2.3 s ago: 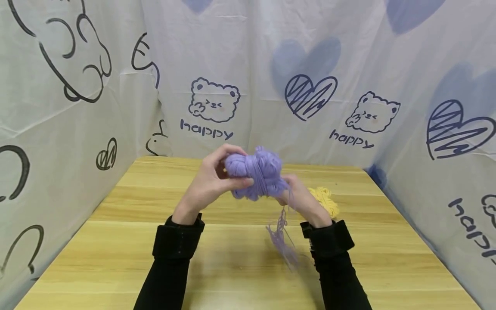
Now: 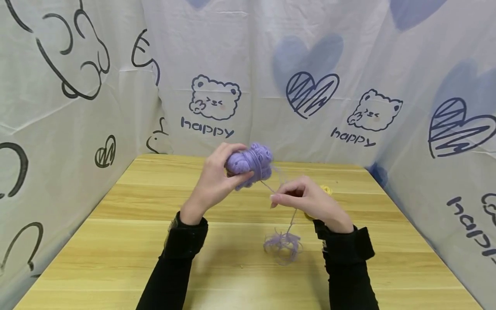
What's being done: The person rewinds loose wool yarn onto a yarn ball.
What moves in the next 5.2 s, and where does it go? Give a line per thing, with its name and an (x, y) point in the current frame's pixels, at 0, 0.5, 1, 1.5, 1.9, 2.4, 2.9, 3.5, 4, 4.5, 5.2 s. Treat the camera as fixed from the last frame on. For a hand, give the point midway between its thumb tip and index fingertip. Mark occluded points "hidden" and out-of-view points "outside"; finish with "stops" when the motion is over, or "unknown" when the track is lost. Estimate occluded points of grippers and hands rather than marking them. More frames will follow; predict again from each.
purple yarn ball: (250, 164) (266, 198) (265, 189) (251, 174) (241, 161) (238, 149) (248, 154) (261, 191) (246, 161) (253, 162) (263, 190)
left hand: (247, 164) (261, 197) (256, 188) (246, 167) (237, 151) (226, 143) (233, 149) (256, 181) (235, 158) (236, 159) (255, 184)
right hand: (271, 201) (279, 187) (272, 185) (287, 175) (277, 180) (251, 206) (255, 189) (282, 173) (264, 194) (264, 196) (283, 177)

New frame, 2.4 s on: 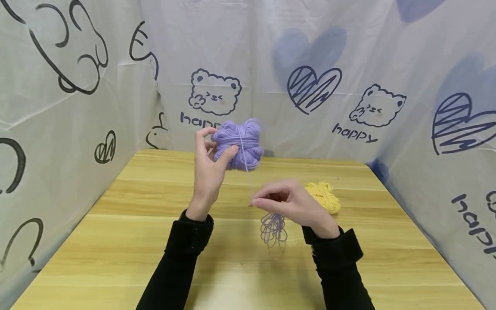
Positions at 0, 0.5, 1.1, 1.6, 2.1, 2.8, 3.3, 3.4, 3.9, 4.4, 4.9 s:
purple yarn ball: (238, 146) (249, 151) (262, 188) (247, 158) (254, 159) (263, 187) (253, 159) (252, 155) (259, 182) (260, 190) (248, 160)
left hand: (226, 140) (233, 145) (256, 179) (236, 155) (236, 156) (256, 181) (240, 157) (236, 154) (243, 173) (260, 182) (240, 152)
right hand: (252, 204) (256, 186) (283, 170) (264, 191) (265, 193) (284, 174) (269, 195) (267, 197) (278, 192) (285, 173) (267, 194)

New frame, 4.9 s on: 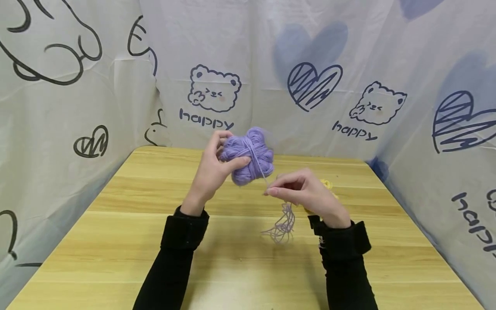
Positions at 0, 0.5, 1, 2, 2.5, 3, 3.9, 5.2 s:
purple yarn ball: (247, 158) (257, 172) (254, 185) (260, 182) (253, 181) (248, 155) (257, 194) (257, 196)
left hand: (240, 149) (249, 163) (256, 177) (253, 170) (255, 174) (240, 148) (258, 186) (250, 183)
right hand: (267, 192) (274, 195) (278, 171) (279, 194) (282, 171) (266, 192) (278, 173) (276, 190)

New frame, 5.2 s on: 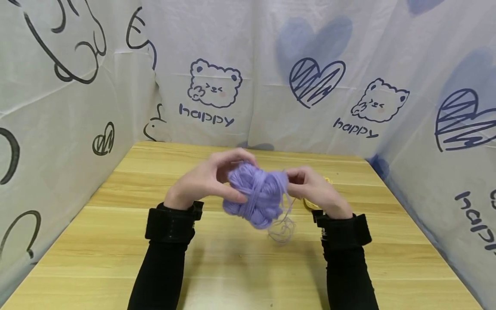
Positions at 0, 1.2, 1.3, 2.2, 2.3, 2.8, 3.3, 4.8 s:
purple yarn ball: (256, 195) (246, 153) (249, 157) (248, 167) (244, 161) (249, 155) (255, 192) (257, 204)
left hand: (249, 182) (236, 146) (237, 150) (245, 161) (241, 153) (237, 147) (257, 184) (259, 191)
right hand: (275, 189) (258, 194) (261, 193) (268, 181) (265, 186) (263, 189) (277, 172) (281, 176)

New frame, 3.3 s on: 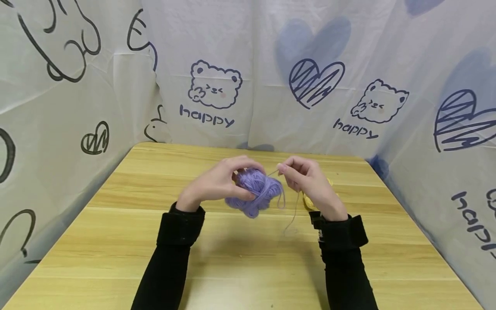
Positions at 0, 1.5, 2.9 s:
purple yarn ball: (254, 191) (256, 204) (260, 194)
right hand: (277, 172) (281, 176) (280, 191)

